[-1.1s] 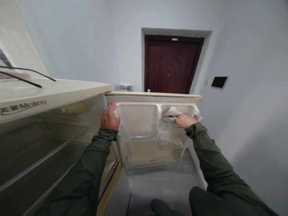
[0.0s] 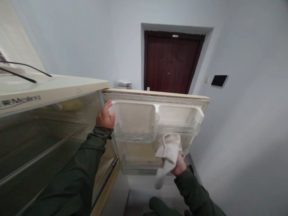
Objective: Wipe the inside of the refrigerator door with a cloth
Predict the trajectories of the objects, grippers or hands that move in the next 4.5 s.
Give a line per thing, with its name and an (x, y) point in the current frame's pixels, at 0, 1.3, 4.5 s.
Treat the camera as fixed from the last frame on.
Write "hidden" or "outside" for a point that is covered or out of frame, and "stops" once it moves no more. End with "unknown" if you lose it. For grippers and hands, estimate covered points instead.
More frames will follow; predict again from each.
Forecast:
white cleaning cloth: hidden (168, 141) (139, 146)

